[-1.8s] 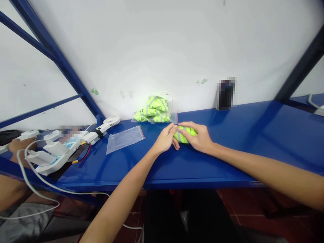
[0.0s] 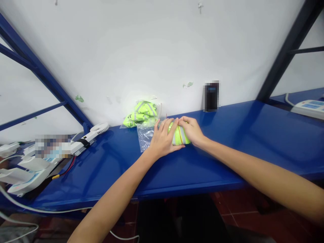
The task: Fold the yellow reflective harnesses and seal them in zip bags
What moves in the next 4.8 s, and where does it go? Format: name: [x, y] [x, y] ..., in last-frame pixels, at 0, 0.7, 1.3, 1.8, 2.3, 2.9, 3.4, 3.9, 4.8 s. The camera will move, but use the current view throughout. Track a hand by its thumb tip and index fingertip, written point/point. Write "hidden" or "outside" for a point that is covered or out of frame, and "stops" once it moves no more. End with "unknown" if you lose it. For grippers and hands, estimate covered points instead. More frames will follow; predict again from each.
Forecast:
folded yellow reflective harness: [179, 134] [167, 134] [155, 135] [151, 138] [154, 150] [161, 156] [164, 158] [164, 161] [163, 162]
clear zip bag: [156, 136] [149, 139] [148, 139] [152, 139] [158, 148] [162, 155] [164, 156] [162, 157] [161, 158]
left hand: [184, 146]/[178, 120] [176, 143]/[170, 120] [170, 139]/[172, 125] [172, 139]/[180, 126] [165, 125]/[167, 111] [170, 135]/[170, 140] [167, 138]/[164, 139] [162, 130]/[162, 132] [166, 132]/[166, 132]
right hand: [178, 121]/[179, 126] [171, 132]/[165, 125] [172, 138]/[167, 138] [168, 147]/[161, 135] [168, 133]/[171, 144] [169, 141]/[177, 140] [170, 143]/[171, 135] [168, 136]/[169, 137] [169, 132]/[168, 136]

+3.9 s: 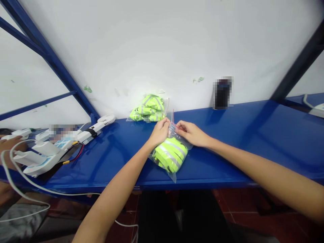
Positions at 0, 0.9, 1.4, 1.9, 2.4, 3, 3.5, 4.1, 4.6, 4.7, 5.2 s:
left hand: [169, 124]/[169, 126] [174, 126]/[174, 126] [175, 127]/[175, 129] [176, 128]/[175, 131] [175, 128]/[175, 130] [178, 132]/[177, 132] [169, 129]/[170, 131] [162, 129]/[163, 131] [168, 129]/[170, 131] [168, 129]/[171, 131] [169, 127]/[172, 128]
right hand: [176, 130]/[177, 131] [178, 127]/[176, 130] [176, 130]/[177, 130] [176, 131]/[177, 131] [178, 131]/[180, 135] [177, 132]/[179, 136] [181, 133]/[183, 136] [182, 134]/[189, 136] [181, 131]/[188, 138] [180, 131]/[184, 138] [179, 135]/[183, 140]

